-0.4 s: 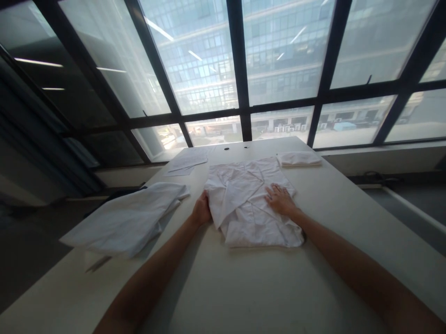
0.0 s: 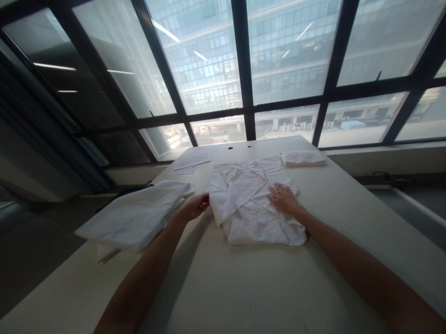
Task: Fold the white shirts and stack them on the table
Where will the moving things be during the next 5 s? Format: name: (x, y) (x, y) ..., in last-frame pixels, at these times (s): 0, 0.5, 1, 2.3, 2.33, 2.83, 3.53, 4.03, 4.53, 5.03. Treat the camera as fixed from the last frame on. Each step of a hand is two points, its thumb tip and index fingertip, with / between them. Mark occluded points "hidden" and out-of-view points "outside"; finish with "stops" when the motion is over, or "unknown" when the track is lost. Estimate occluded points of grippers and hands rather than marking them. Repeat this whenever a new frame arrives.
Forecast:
white button-up shirt: (254, 199) (254, 199) (252, 199) (253, 205) (253, 205) (248, 205) (246, 206) (250, 206) stops
left hand: (209, 193)/(208, 196) (227, 217)/(222, 205) (201, 202)/(198, 205) (247, 222)/(254, 216) (245, 218)/(251, 212) (221, 200)/(225, 198) (176, 182)/(176, 175) (235, 209)/(236, 200) stops
right hand: (269, 196)/(270, 187) (269, 196)/(270, 188) (269, 196)/(270, 188) (277, 189)/(276, 184) (273, 192)/(272, 186) (266, 201)/(266, 202) (268, 200)/(266, 202) (313, 177)/(309, 176) (275, 191)/(270, 184) (267, 221)/(261, 210)

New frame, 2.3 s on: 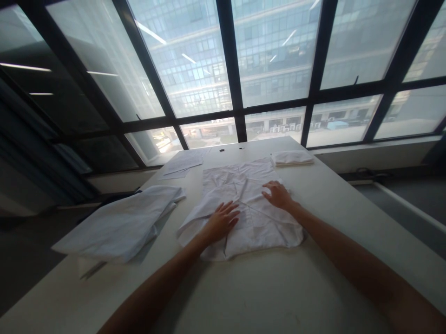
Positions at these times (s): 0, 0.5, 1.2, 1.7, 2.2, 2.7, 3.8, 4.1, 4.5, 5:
white button-up shirt: (245, 206) (241, 206) (238, 207) (243, 207) (244, 207) (243, 207) (241, 190) (242, 192) (242, 194) (243, 196)
left hand: (238, 220)/(244, 213) (214, 203)/(217, 201) (166, 187)/(165, 180) (228, 211)/(229, 201) (229, 212)/(230, 201) (230, 212)/(232, 201) (233, 209)/(235, 202) (232, 212)/(233, 201) (229, 226)/(243, 222) (248, 225)/(251, 209)
right hand: (264, 192)/(263, 187) (258, 201)/(258, 202) (261, 200)/(258, 202) (301, 176)/(298, 175) (266, 190)/(262, 184) (260, 221)/(254, 210) (254, 201)/(257, 204) (256, 209)/(254, 205) (260, 227)/(254, 229) (249, 212)/(244, 202)

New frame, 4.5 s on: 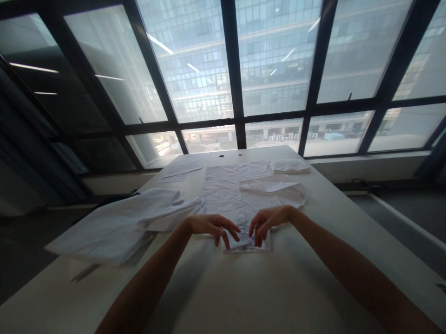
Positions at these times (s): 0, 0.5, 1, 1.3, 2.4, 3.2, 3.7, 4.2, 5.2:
white button-up shirt: (240, 199) (241, 202) (242, 205) (243, 206) (245, 205) (245, 205) (245, 209) stops
left hand: (227, 231)/(241, 227) (245, 231)/(248, 215) (241, 220)/(245, 213) (227, 210)/(228, 202) (231, 213)/(230, 203) (243, 220)/(245, 207) (246, 227)/(248, 212) stops
right hand: (257, 232)/(251, 235) (246, 218)/(242, 208) (263, 198)/(263, 199) (295, 180)/(298, 183) (268, 201)/(272, 192) (249, 212)/(245, 203) (250, 216)/(246, 207) (245, 220)/(242, 207) (267, 202)/(268, 194)

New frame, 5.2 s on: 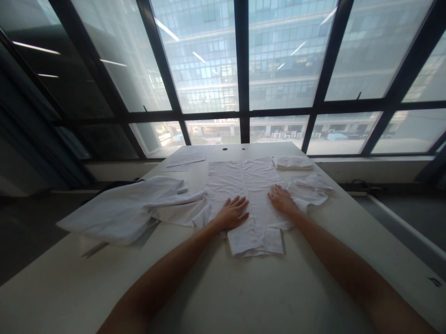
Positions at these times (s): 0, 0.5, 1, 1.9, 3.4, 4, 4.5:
white button-up shirt: (249, 201) (250, 201) (250, 201) (249, 201) (251, 211) stops
left hand: (248, 214)/(249, 202) (248, 214)/(250, 201) (249, 214)/(250, 201) (227, 202)/(227, 193) unknown
right hand: (269, 195)/(270, 188) (255, 201)/(252, 192) unknown

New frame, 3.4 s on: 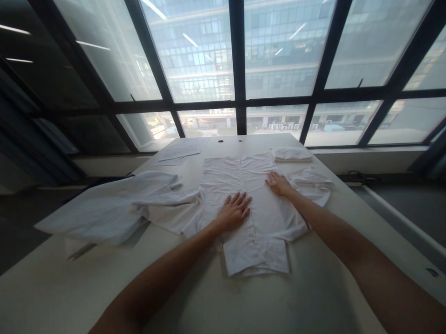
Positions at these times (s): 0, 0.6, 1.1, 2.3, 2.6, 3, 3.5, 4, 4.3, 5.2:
white button-up shirt: (248, 205) (248, 205) (247, 205) (246, 217) (246, 217) (248, 215) (247, 216) (248, 216) (247, 216) (250, 219)
right hand: (265, 181)/(267, 174) (255, 181)/(256, 175) (241, 191)/(239, 183) (242, 200)/(240, 191) (243, 184)/(239, 177) (256, 178)/(258, 171) (258, 173)/(258, 166) (250, 172)/(250, 166) (261, 167)/(263, 162) (255, 161)/(256, 157)

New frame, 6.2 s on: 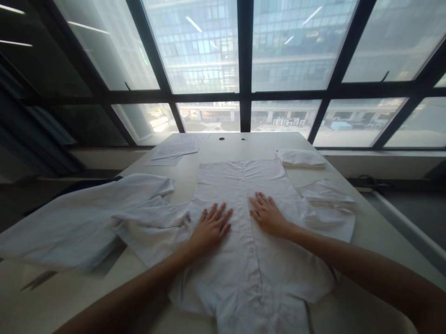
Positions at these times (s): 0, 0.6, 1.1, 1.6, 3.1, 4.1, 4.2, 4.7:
left hand: (229, 225)/(232, 210) (215, 219)/(220, 205) (242, 216)/(242, 202) (254, 213)/(256, 203) (216, 175)/(214, 175) (216, 188)/(216, 177) (216, 188)/(215, 178) (221, 181)/(217, 169)
right hand: (252, 209)/(251, 197) (261, 210)/(261, 197) (280, 195)/(276, 187) (316, 192)/(319, 192) (287, 215)/(281, 188) (293, 189)/(283, 189) (293, 189)/(283, 189) (293, 193)/(287, 190)

